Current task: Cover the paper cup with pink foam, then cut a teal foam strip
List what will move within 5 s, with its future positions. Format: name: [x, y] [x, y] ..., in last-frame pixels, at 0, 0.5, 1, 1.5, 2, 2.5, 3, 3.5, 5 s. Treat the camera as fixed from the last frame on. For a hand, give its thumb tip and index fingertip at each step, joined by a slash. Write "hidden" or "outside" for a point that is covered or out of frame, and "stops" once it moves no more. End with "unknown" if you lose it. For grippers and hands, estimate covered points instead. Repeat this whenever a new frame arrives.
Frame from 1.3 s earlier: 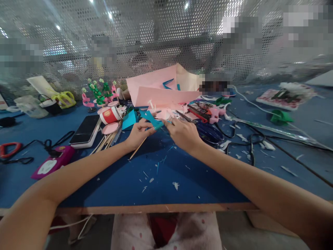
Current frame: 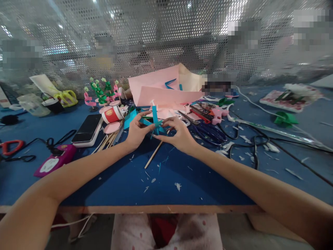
left hand: [157, 125]/[151, 114] [159, 128]/[157, 118] [160, 130]/[161, 121] [159, 127]/[160, 124] [153, 121]/[152, 121] [155, 122]/[155, 119] [155, 122]/[154, 118] [155, 122]/[154, 119] [158, 127]/[161, 122]
right hand: [156, 136]/[161, 130] [155, 135]/[163, 138] [158, 133]/[159, 133] [157, 132]/[164, 132] [163, 127]/[166, 122] [166, 126]/[166, 123] [162, 125]/[164, 121] [161, 131]/[161, 123] [164, 126]/[163, 126]

